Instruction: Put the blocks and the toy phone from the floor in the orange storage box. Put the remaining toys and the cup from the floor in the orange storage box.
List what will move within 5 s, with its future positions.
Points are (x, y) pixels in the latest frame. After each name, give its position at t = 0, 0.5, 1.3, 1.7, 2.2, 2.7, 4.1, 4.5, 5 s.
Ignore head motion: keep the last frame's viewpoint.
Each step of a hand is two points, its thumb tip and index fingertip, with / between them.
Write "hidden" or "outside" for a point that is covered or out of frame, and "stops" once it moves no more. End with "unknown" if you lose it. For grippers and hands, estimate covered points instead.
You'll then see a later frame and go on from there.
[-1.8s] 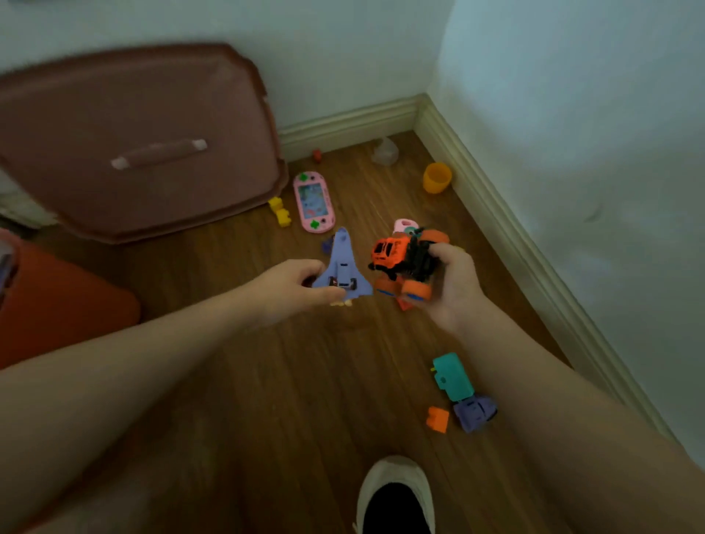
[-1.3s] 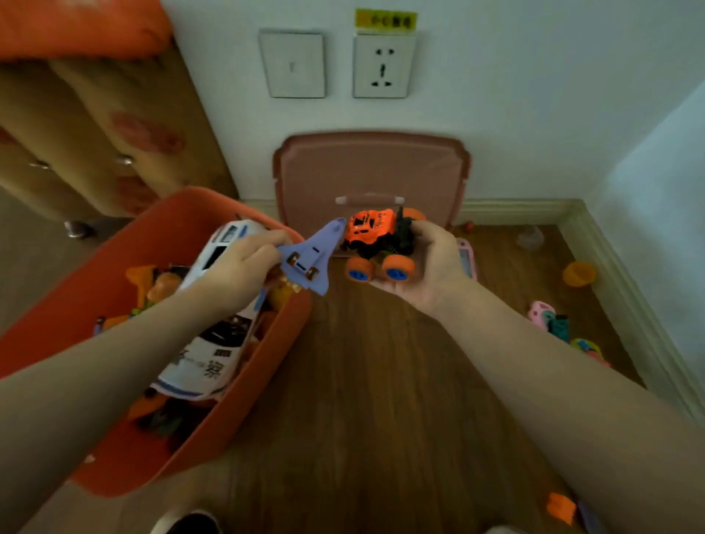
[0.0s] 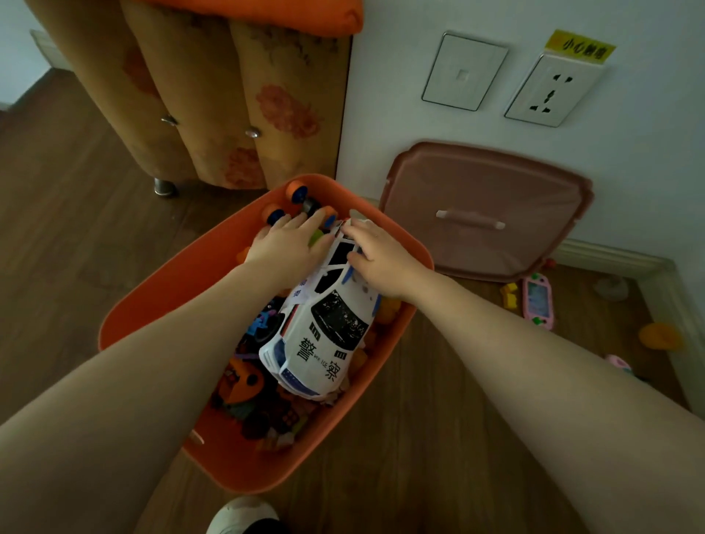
pink toy phone: (538, 301) (538, 301) (538, 301) (538, 301) (536, 299) (530, 304) (253, 296) (240, 295) (238, 303)
small blue toy: (560, 348) (560, 348) (560, 348) (542, 352) hidden hidden (273, 282) (259, 278) (242, 272)
left hand: (328, 230)/(326, 202) (400, 245)/(400, 228) (518, 317)/(531, 297) (502, 306)/(522, 296) (524, 309)/(518, 296) (521, 287)/(523, 297) (198, 294)/(195, 326) (264, 299)/(270, 305) (500, 400)/(505, 413)
right hand: (346, 248)/(341, 221) (425, 237)/(416, 212) (588, 358)/(568, 335) (542, 357)/(536, 335) (531, 303)/(550, 302) (511, 319)/(544, 311) (244, 311)/(251, 275) (286, 300)/(298, 256) (503, 388)/(490, 366)

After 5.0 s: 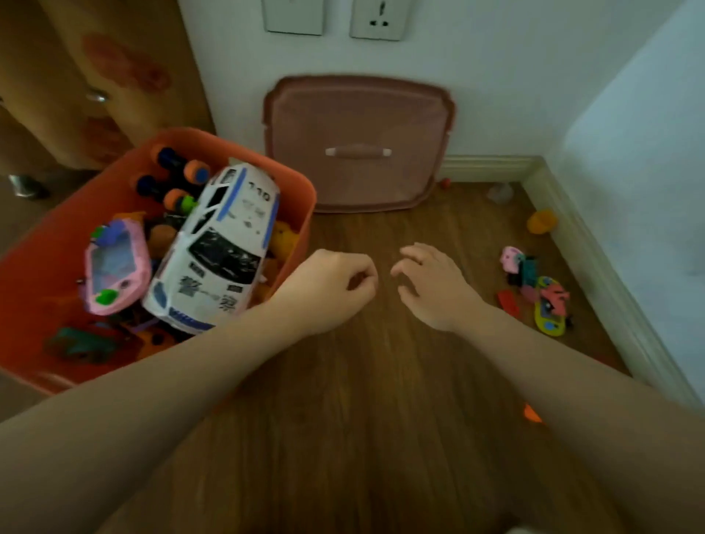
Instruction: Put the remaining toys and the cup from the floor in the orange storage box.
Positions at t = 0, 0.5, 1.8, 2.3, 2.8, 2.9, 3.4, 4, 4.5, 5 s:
teal toy camera: hidden (547, 380) (571, 354) (567, 358) (434, 272) (376, 263) (224, 285) (237, 305) stops
red block: (508, 303) (508, 303) (507, 309) (496, 306) (359, 238) (292, 236) hidden hidden hidden hidden
coral toy plane: (554, 297) (554, 297) (554, 314) (558, 326) (414, 238) (353, 226) (158, 265) hidden hidden hidden
left hand: (377, 278)/(382, 287) (512, 345)/(513, 328) (513, 308)/(509, 296) (514, 312)/(510, 302) (386, 242)/(392, 237) (318, 235)/(321, 236) (176, 311)/(163, 339) (216, 278)/(217, 296) (468, 351)/(490, 324) (532, 425)/(550, 398)
right hand: (399, 281)/(388, 268) (557, 371)/(546, 354) (544, 322)/(547, 304) (548, 324)/(547, 308) (404, 235)/(401, 215) (344, 224)/(349, 205) (157, 241)/(167, 238) (238, 208)/(223, 221) (539, 307)/(533, 316) (571, 423)/(554, 385)

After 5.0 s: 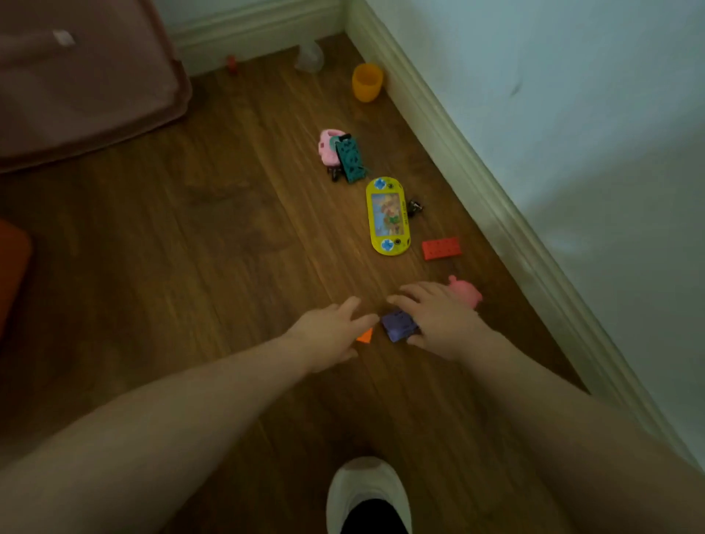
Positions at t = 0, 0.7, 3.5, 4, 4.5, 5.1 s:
orange block: (365, 335) hidden outside outside stops
purple toy car shell: (400, 325) hidden outside outside hidden hidden
yellow toy phone: (388, 216) (390, 212) outside outside stops
pink pig toy: (464, 292) (456, 287) outside outside outside outside
long red block: (441, 248) (441, 248) outside outside outside hidden
left hand: (355, 349)/(379, 310) (397, 240)/(388, 210) outside outside outside outside
right hand: (404, 331)/(386, 292) (445, 292)/(467, 259) outside outside outside outside

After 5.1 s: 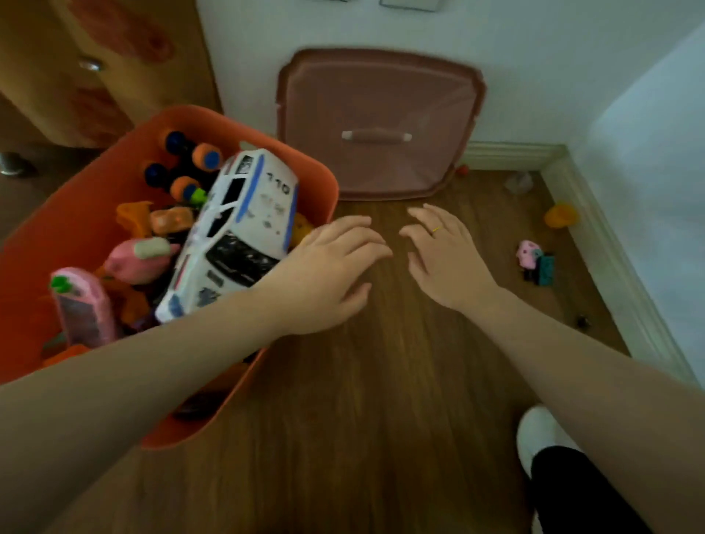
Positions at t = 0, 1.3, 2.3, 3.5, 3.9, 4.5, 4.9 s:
pink toy camera: (529, 254) (523, 255) (485, 275) (135, 343) (220, 381) stops
dark teal toy vehicle: (544, 270) (544, 270) (536, 304) (195, 282) (196, 364) hidden hidden
small black toy: (582, 323) (606, 261) hidden hidden hidden hidden hidden
left hand: (371, 280)/(392, 246) (526, 281)/(540, 262) (513, 281)/(498, 259) (154, 332)/(149, 314) (80, 328)/(119, 305) (333, 255)/(358, 226) (533, 226)/(551, 202)
right hand: (410, 253)/(403, 232) (566, 268)/(565, 259) (525, 291)/(527, 281) (141, 246)/(162, 252) (165, 372)/(152, 333) (356, 238)/(346, 223) (551, 213)/(546, 205)

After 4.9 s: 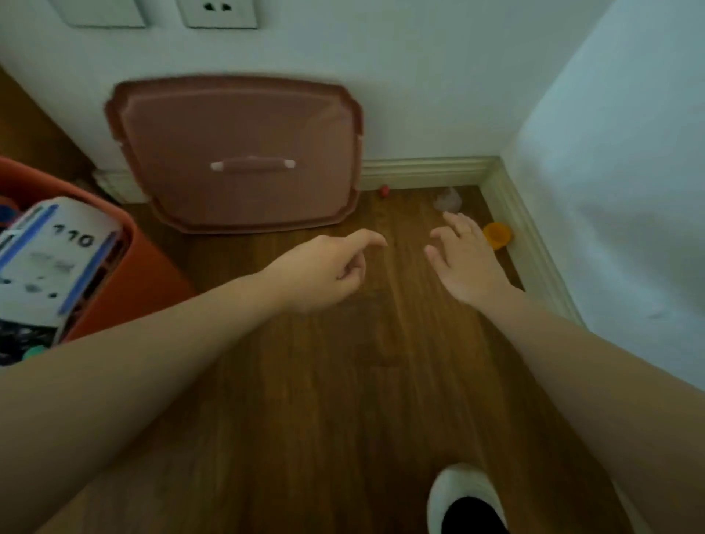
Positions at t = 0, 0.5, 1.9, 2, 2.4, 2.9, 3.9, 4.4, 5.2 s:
orange storage box: (72, 270) (72, 270) (72, 270) (72, 270) (72, 270) (72, 270) (72, 270) (72, 270) (62, 309)
orange cup: (497, 235) (489, 239) (436, 269) (440, 279) (421, 277) (392, 283) (154, 328) (171, 369) (171, 369)
clear plastic shell: (447, 200) (447, 200) (449, 218) (438, 229) (436, 224) (391, 260) outside hidden hidden
small red toy piece: (384, 192) (384, 192) (399, 235) (401, 233) (404, 223) (369, 279) hidden hidden hidden
left hand: (367, 269)/(391, 238) (421, 226)/(431, 197) (410, 233)/(400, 242) (413, 232)/(404, 245) (418, 224)/(424, 226) (381, 253)/(385, 271) outside outside (104, 367)/(142, 331)
right hand: (428, 243)/(432, 232) (495, 238)/(492, 224) (436, 240)/(439, 229) (436, 237)/(440, 232) (435, 231)/(437, 233) (395, 258)/(397, 265) outside outside (171, 244)/(157, 229)

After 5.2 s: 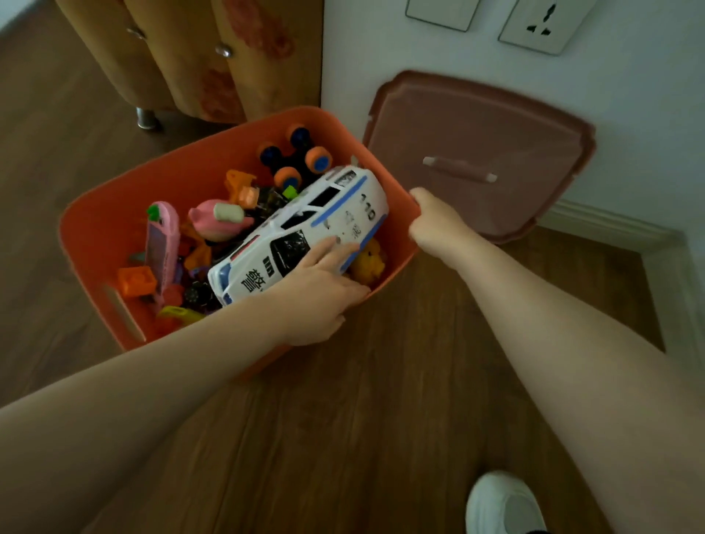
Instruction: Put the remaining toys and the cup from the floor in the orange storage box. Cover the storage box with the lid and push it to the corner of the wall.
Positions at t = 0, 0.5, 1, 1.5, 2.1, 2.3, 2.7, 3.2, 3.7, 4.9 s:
orange storage box: (237, 237) (418, 271) (429, 268) stops
pink box lid: (476, 156) (476, 156) (476, 156) (476, 156) (476, 156) (476, 156) (468, 137) (470, 148) (492, 184) (450, 240)
orange monster truck: (293, 157) (491, 252) hidden hidden (512, 246) (512, 246) (512, 246) (512, 246) hidden hidden
white toy police car: (300, 237) (300, 237) (462, 314) (459, 310) (462, 297) (462, 297) (462, 297) (462, 297) (462, 297) hidden
teal toy camera: hidden hidden (380, 305) (323, 254) (323, 254) (323, 254) (323, 254) (323, 254) (323, 254) hidden
left hand: (350, 306)/(377, 287) (486, 408)/(500, 386) (426, 300)/(432, 279) (451, 330)/(437, 246) (506, 261)/(479, 188) (505, 254)/(483, 193) (497, 250)/(483, 200) (491, 248)/(480, 215) (437, 244)/(466, 187) (315, 228)/(306, 195)
right hand: (410, 220)/(397, 203) (474, 266)/(471, 226) (457, 325)/(445, 263) (461, 342)/(455, 245) (532, 149)/(524, 169) (527, 140)/(534, 107) (525, 155)/(541, 101) (541, 162)/(529, 133) (569, 239)/(543, 216) (605, 320)/(602, 307)

